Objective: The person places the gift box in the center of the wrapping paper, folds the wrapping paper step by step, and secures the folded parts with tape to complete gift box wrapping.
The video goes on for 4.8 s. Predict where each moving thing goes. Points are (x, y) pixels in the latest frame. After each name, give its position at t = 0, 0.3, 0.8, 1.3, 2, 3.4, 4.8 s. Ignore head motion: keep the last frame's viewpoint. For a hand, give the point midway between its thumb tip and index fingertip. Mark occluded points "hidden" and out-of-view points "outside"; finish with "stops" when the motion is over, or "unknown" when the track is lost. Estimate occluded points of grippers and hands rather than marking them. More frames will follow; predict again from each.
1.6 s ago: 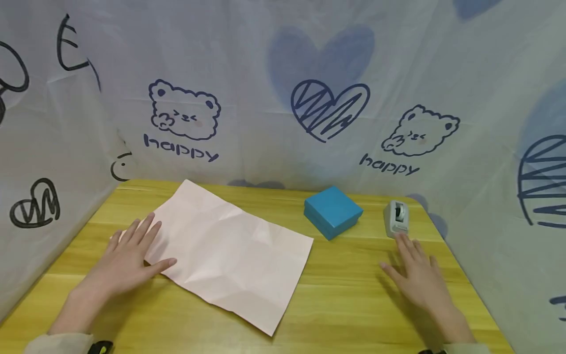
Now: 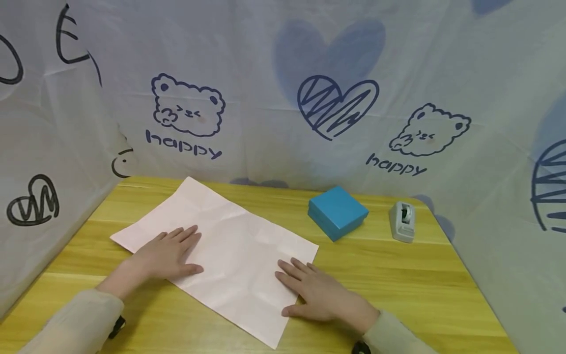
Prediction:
pink wrapping paper: (228, 257) (237, 264) (266, 281) (289, 285) (287, 289) (289, 285) (289, 285)
left hand: (206, 247) (208, 259) (222, 285) (222, 270) (216, 270) (234, 243) (321, 210)
right hand: (278, 285) (292, 285) (325, 283) (350, 278) (354, 280) (353, 249) (347, 204)

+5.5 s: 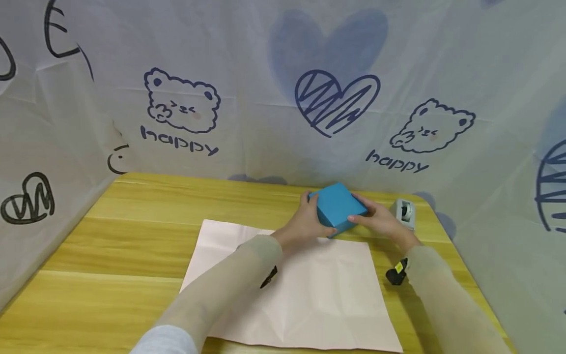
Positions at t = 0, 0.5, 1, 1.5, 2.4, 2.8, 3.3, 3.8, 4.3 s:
blue gift box: (339, 208) (337, 204) (320, 221) (309, 245) (297, 272) stops
left hand: (324, 207) (318, 202) (297, 217) (286, 238) (276, 263) (274, 265) (273, 263) (278, 263) (281, 272)
right hand: (345, 203) (349, 200) (339, 221) (328, 247) (316, 276) (314, 275) (317, 273) (359, 261) (371, 273)

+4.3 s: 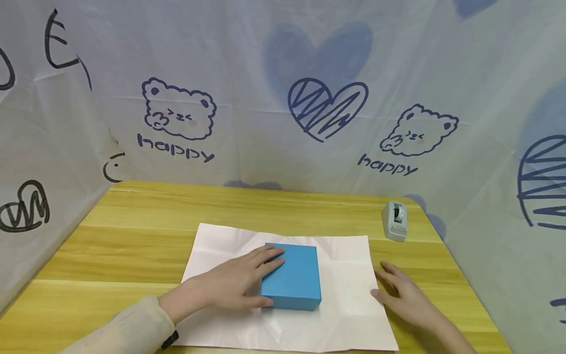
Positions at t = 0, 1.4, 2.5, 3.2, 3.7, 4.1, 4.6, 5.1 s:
pink wrapping paper: (279, 288) (271, 290) (270, 287) (272, 283) (273, 277) stops
blue gift box: (291, 276) (291, 276) (290, 275) (288, 268) (292, 264) stops
right hand: (366, 273) (323, 268) (292, 273) (286, 265) (299, 246) stops

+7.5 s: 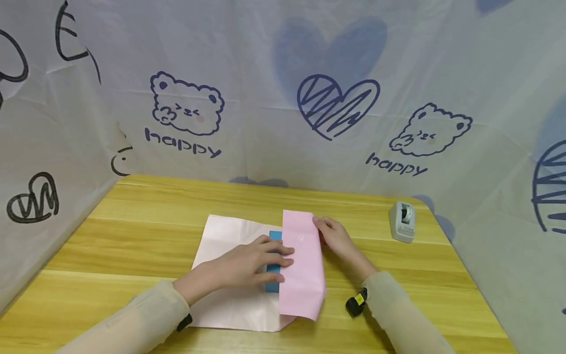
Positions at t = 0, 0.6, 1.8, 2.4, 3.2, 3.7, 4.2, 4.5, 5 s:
right hand: (312, 223) (312, 220) (313, 227) (314, 231) (313, 242) (316, 259) (318, 276) (316, 290) (307, 278)

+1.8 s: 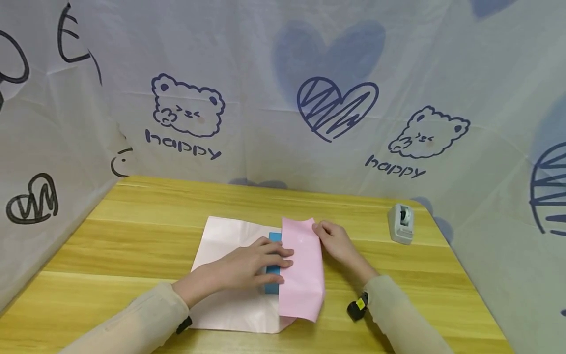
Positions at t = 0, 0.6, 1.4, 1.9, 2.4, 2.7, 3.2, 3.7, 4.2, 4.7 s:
right hand: (312, 228) (314, 233) (313, 244) (315, 260) (318, 277) (316, 291) (307, 280) (312, 282) (317, 286) (318, 287)

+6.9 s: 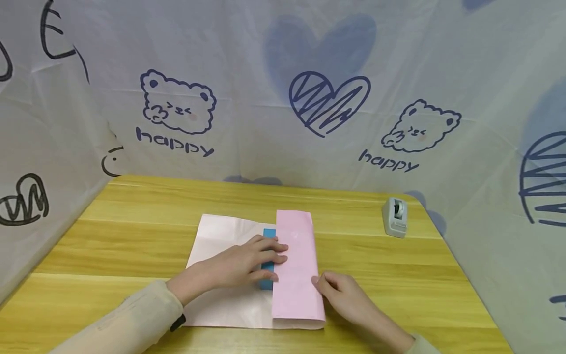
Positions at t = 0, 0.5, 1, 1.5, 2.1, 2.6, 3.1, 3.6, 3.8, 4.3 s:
left hand: (280, 263) (281, 263) (281, 262) (280, 263) (281, 263) (282, 263) (281, 263) (280, 263) (281, 263) (280, 251)
right hand: (312, 279) (311, 279) (314, 287) (314, 297) (316, 307) (315, 317) (315, 260) (294, 245) (294, 246) unknown

